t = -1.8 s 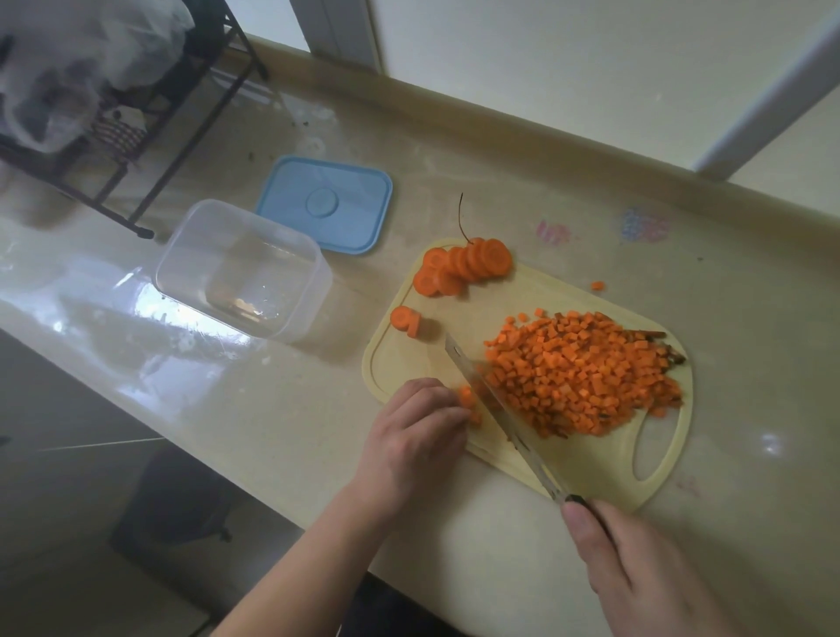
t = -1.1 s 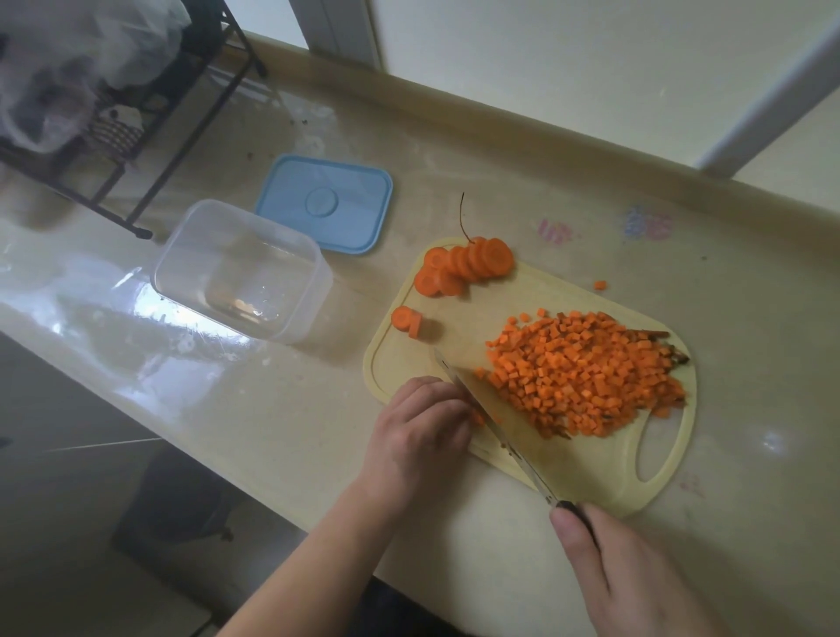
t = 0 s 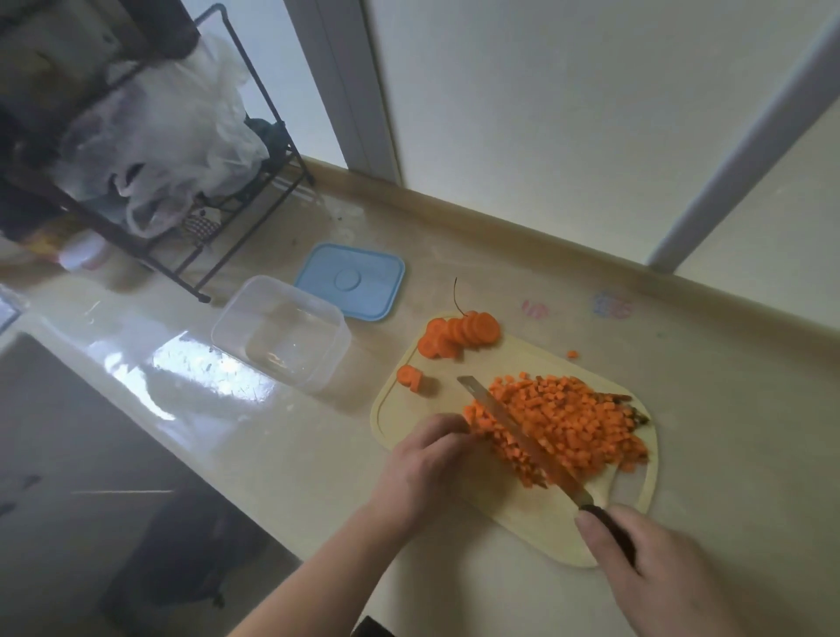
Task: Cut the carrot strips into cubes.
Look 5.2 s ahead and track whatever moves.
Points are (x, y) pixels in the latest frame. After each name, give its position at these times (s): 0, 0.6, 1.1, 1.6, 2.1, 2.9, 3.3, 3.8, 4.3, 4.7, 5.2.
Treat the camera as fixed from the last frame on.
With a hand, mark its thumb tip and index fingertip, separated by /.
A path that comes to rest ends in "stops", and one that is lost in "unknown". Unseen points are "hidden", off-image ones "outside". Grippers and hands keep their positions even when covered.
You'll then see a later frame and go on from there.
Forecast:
cleaver with black handle: (541, 456) (557, 485) (551, 488) (529, 467) (493, 468) (476, 462) (479, 478) (467, 458) (479, 478) (473, 472) (474, 484)
thick carrot round: (416, 381) (416, 381) (413, 378) (435, 409) (449, 451) (450, 443) (444, 448) stops
left hand: (464, 444)/(472, 441) (522, 453)/(520, 442) (422, 397)/(417, 363) (444, 421)/(429, 398) (451, 460)/(448, 450) (451, 460)/(454, 452) (448, 459)/(451, 453) (446, 461)/(449, 453) (441, 455)/(450, 447) (439, 459)/(448, 446) (364, 451)/(385, 454)
right hand: (616, 538)/(598, 531) (587, 518)/(623, 541) (592, 544)/(600, 559) (559, 542)/(564, 559) (531, 503)/(532, 553) (524, 502)/(526, 534) (532, 527)/(533, 558) (509, 500)/(522, 539) (526, 523)/(546, 560) (521, 501)/(529, 533) (535, 543)/(542, 551)

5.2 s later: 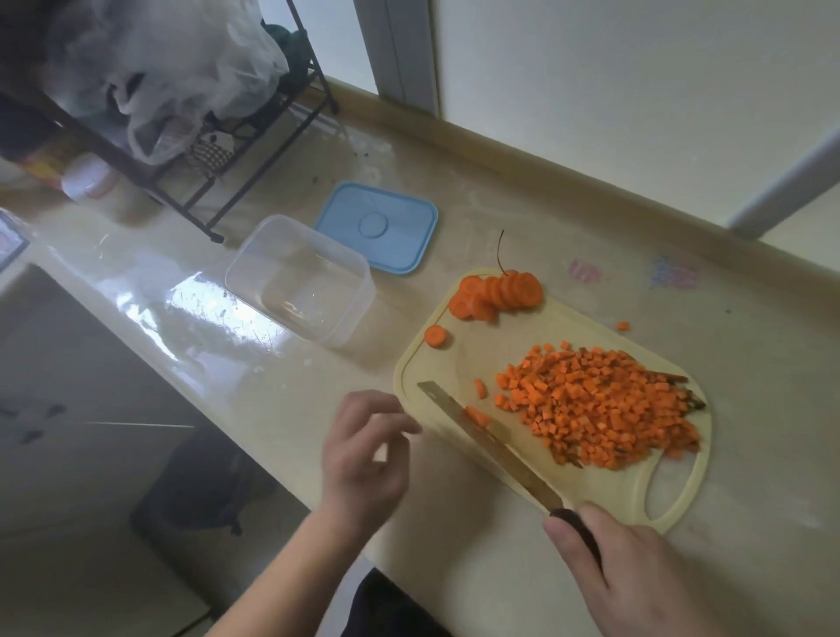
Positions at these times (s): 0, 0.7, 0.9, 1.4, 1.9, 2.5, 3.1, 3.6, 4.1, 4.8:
cleaver with black handle: (509, 462) (628, 499) (634, 484) (628, 485) (622, 484) (620, 484) (620, 485) (615, 482) stops
left hand: (389, 417)/(413, 423) (459, 409)/(469, 407) (459, 409)/(465, 409) (475, 424)/(476, 396) (476, 429)/(475, 404) (465, 428)/(454, 415) (471, 427)/(466, 416) (488, 432)/(474, 405) (463, 417)/(459, 401) (480, 433)/(477, 399)
right hand: (583, 540)/(576, 537) (667, 550)/(673, 580) (716, 577)/(670, 546) (726, 566)/(659, 530) (718, 558)/(651, 532) (663, 526)/(646, 548) (720, 571)/(651, 533) (690, 564)/(654, 542) (667, 531)/(653, 541) (681, 536)/(656, 551)

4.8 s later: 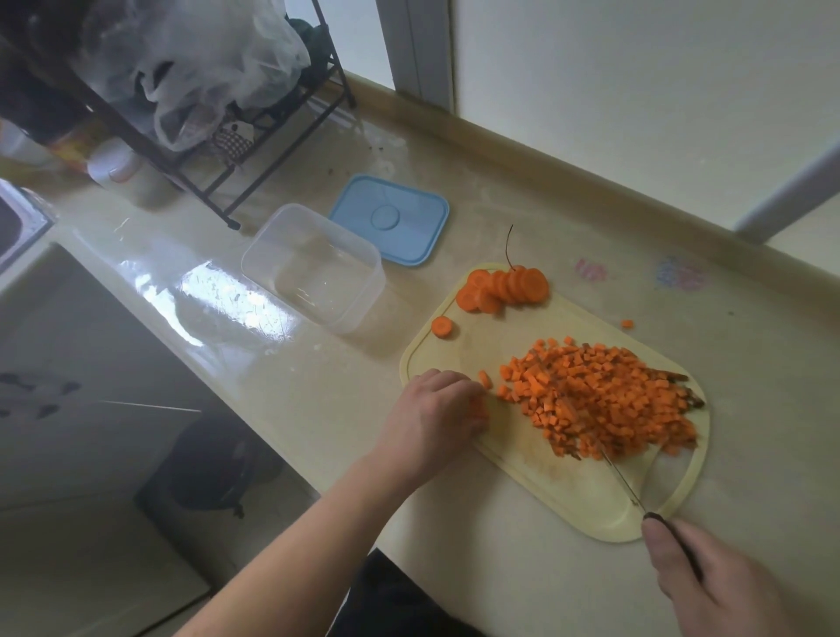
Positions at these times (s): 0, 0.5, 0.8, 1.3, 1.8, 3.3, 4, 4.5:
cleaver with black handle: (612, 464) (614, 468) (612, 473) (612, 475) (602, 475) (562, 439) (586, 441) (577, 439)
left hand: (481, 422)/(480, 390) (494, 413)/(484, 396) (500, 414)/(495, 376) (496, 412)/(500, 394) (480, 405)/(481, 393) (487, 422)/(494, 419) (494, 429)/(489, 426) (490, 428)/(488, 423)
right hand: (671, 518)/(648, 537) (657, 513)/(647, 540) (647, 519)/(637, 541) (639, 527)/(629, 550) (638, 528)/(622, 552) (600, 479)/(606, 558) (648, 536)/(632, 568) (628, 533)/(623, 569)

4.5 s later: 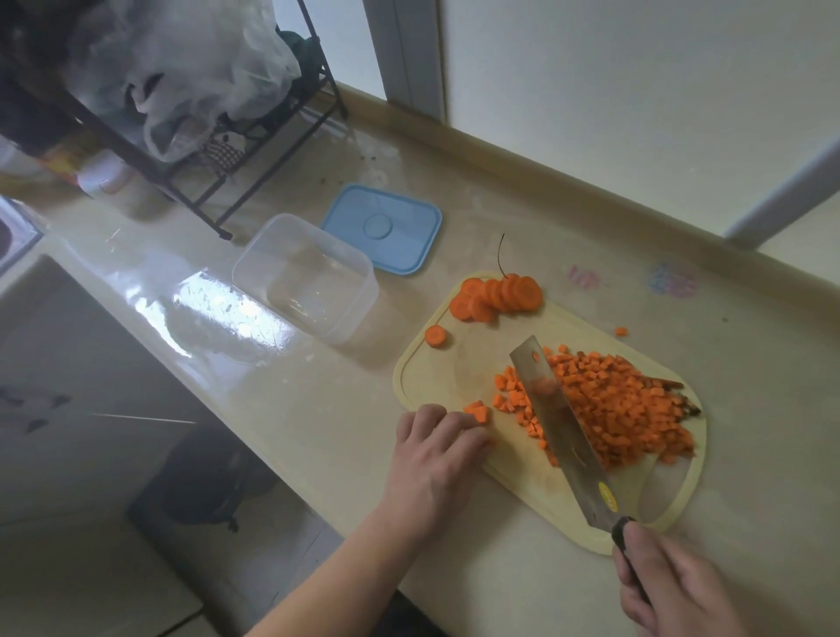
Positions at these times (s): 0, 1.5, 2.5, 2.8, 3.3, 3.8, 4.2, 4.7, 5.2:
cleaver with black handle: (572, 449) (512, 454) (513, 432) (509, 453) (497, 438) (500, 446) (501, 457) (488, 444) (527, 434)
left hand: (485, 438)/(483, 433) (482, 426)/(482, 419) (479, 424)/(476, 417) (473, 426)/(471, 418) (473, 425)/(475, 420) (459, 425)/(459, 425) (470, 434)/(472, 424) (470, 433)/(475, 421) (497, 419)/(499, 415)
right hand: (625, 547)/(621, 582) (544, 516)/(561, 561) (568, 504)/(557, 532) (568, 525)/(562, 549) (546, 498)/(538, 520) (551, 516)/(551, 548) (547, 522)/(557, 558) (539, 516)/(534, 528) (565, 496)/(574, 547)

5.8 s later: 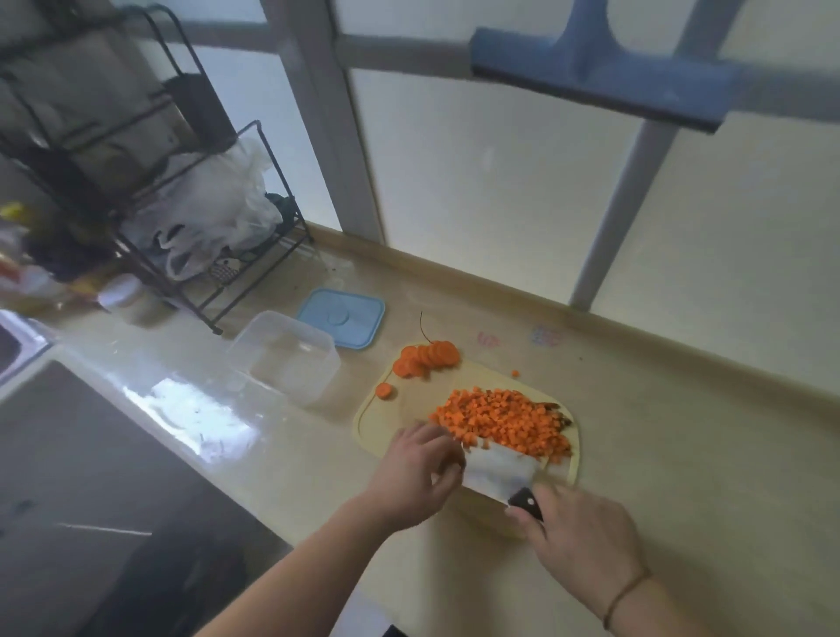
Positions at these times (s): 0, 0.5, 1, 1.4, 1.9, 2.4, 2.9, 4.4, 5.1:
cleaver with black handle: (496, 473) (492, 466) (471, 462) (466, 469) (440, 459) (457, 453) (470, 431) (426, 444) (420, 428)
thick carrot round: (385, 390) (385, 390) (385, 390) (386, 404) (387, 421) (395, 441) hidden (412, 431) (412, 432)
left hand: (455, 464)/(460, 461) (481, 428)/(477, 426) (441, 420)/(455, 418) (380, 388)/(393, 387) (390, 431)/(392, 419) (401, 449)/(398, 435) (452, 432)/(452, 424) (412, 443)/(414, 437) (409, 443)/(412, 438)
right hand: (513, 512)/(548, 535) (486, 488)/(513, 473) (473, 497)/(515, 516) (474, 502)/(508, 544) (455, 494)/(464, 547) (483, 473)/(487, 521) (494, 465)/(497, 508) (450, 470)/(464, 500) (440, 447)/(452, 491)

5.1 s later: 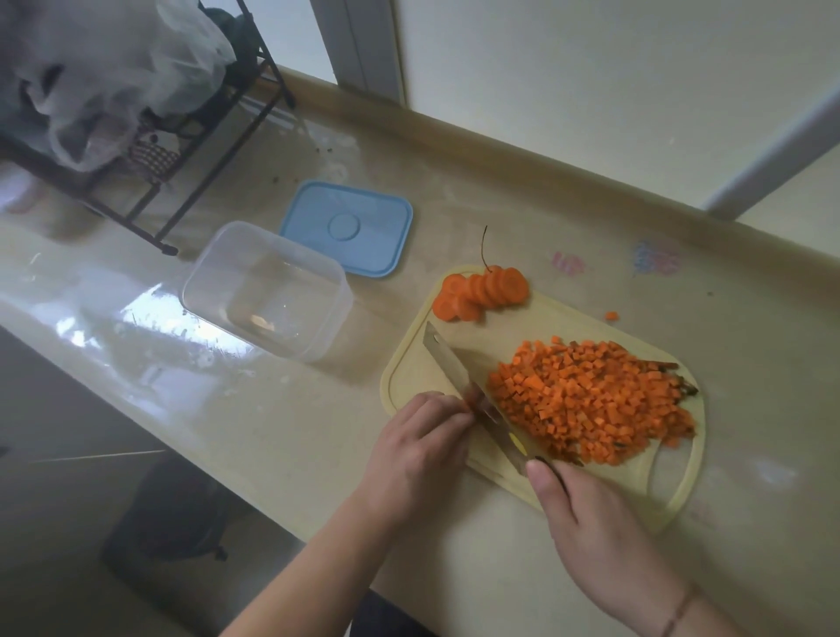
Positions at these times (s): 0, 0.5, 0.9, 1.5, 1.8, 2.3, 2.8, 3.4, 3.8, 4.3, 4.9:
cleaver with black handle: (491, 415) (502, 447) (493, 421) (483, 436) (492, 421) (492, 446) (487, 453) (510, 501) (508, 521) (551, 523) (616, 511)
left hand: (466, 422)/(467, 412) (465, 426)/(470, 416) (464, 423)/(464, 417) (457, 428)/(471, 417) (457, 424)/(463, 419) (454, 420)/(465, 415) (397, 433)/(418, 437) (463, 437)/(470, 433) (454, 405)/(459, 410) (453, 388)/(466, 394) (480, 391)/(480, 385)
right hand: (536, 461)/(541, 505) (565, 516)/(569, 538) (547, 475)/(549, 515) (536, 491)/(538, 517) (540, 473)/(550, 517) (553, 513)/(550, 534) (545, 517)/(561, 542) (546, 541)/(592, 561) (578, 578)/(612, 581) (624, 584)/(654, 595) (697, 593)/(703, 571)

